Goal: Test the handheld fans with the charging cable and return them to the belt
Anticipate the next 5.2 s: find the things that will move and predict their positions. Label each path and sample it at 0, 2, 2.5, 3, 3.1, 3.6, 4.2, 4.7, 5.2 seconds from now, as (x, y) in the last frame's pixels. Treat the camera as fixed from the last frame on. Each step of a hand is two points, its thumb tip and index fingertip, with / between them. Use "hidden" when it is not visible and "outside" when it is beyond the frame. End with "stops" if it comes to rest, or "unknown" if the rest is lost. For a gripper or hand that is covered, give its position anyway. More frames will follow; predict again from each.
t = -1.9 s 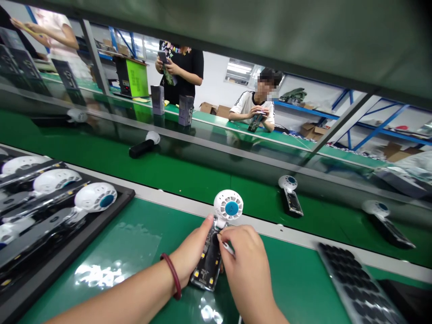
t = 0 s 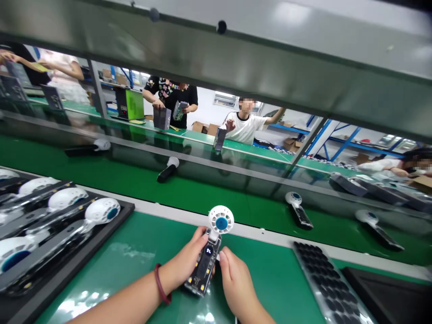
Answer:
white charging cable: (219, 257) hidden hidden (245, 266) (245, 253) (235, 249) (233, 250) (227, 258) (250, 252)
black and white handheld fan: (211, 249) (218, 188) stops
black and white handheld fan: (168, 168) (199, 172) (199, 190) (219, 229) (223, 235) stops
left hand: (209, 233)/(213, 233) (204, 179)/(201, 179) (195, 183)/(205, 194) (227, 247)/(219, 231) (228, 257)/(221, 234) (228, 257)/(223, 235) (229, 255)/(223, 235) (228, 259)/(223, 236) (221, 240)/(221, 232)

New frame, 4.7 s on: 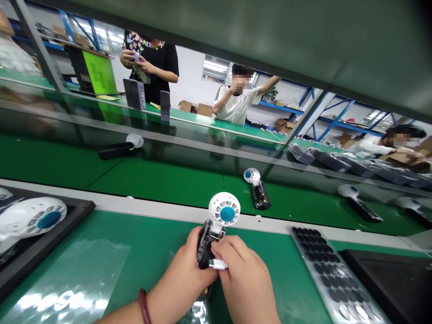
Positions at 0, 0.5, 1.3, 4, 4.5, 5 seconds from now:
white charging cable: (218, 264) (247, 254) (227, 260) hidden (268, 273) (255, 272)
black and white handheld fan: (213, 239) (213, 245) (218, 247) (230, 175) stops
black and white handheld fan: (121, 147) (121, 147) (121, 147) (205, 159) (255, 256) (251, 259)
left hand: (219, 264)/(213, 233) (210, 242)/(209, 229) (217, 244)/(216, 231) (206, 163)/(205, 170) (243, 283)/(231, 241) (240, 285)/(230, 235)
right hand: (226, 257)/(211, 253) (250, 247)/(241, 253) (226, 257)/(224, 269) unknown

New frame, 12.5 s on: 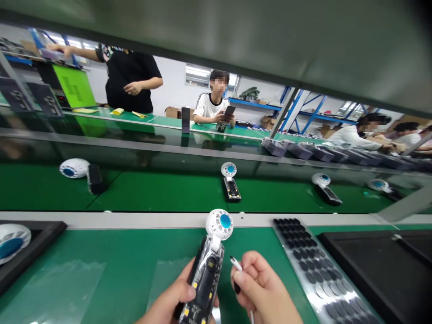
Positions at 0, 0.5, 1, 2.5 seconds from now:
white charging cable: (237, 265) (233, 263) (233, 269) (224, 284)
black and white handheld fan: (209, 266) (210, 271) (213, 275) (218, 282)
left hand: (196, 282)/(207, 253) (197, 281)/(203, 254) (206, 286)/(206, 257) (214, 300)/(212, 266)
right hand: (237, 270)/(245, 274) (230, 271)/(240, 270) (229, 271)/(240, 275) (237, 289)/(233, 297)

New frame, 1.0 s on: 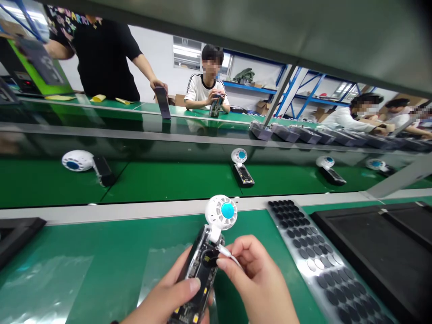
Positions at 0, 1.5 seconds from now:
white charging cable: (226, 253) (217, 268)
left hand: (198, 272)/(199, 243) (206, 285)/(206, 251)
right hand: (221, 256)/(233, 258) (230, 272)/(225, 280)

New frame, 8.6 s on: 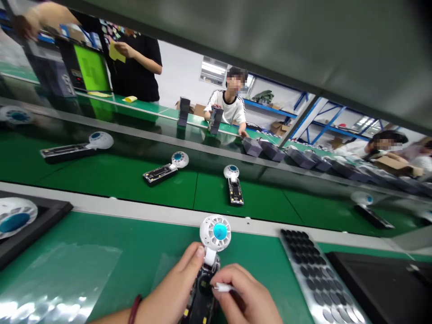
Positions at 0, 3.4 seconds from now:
black and white handheld fan: (209, 268) (191, 178)
left hand: (204, 245)/(212, 258) (199, 166)/(199, 161)

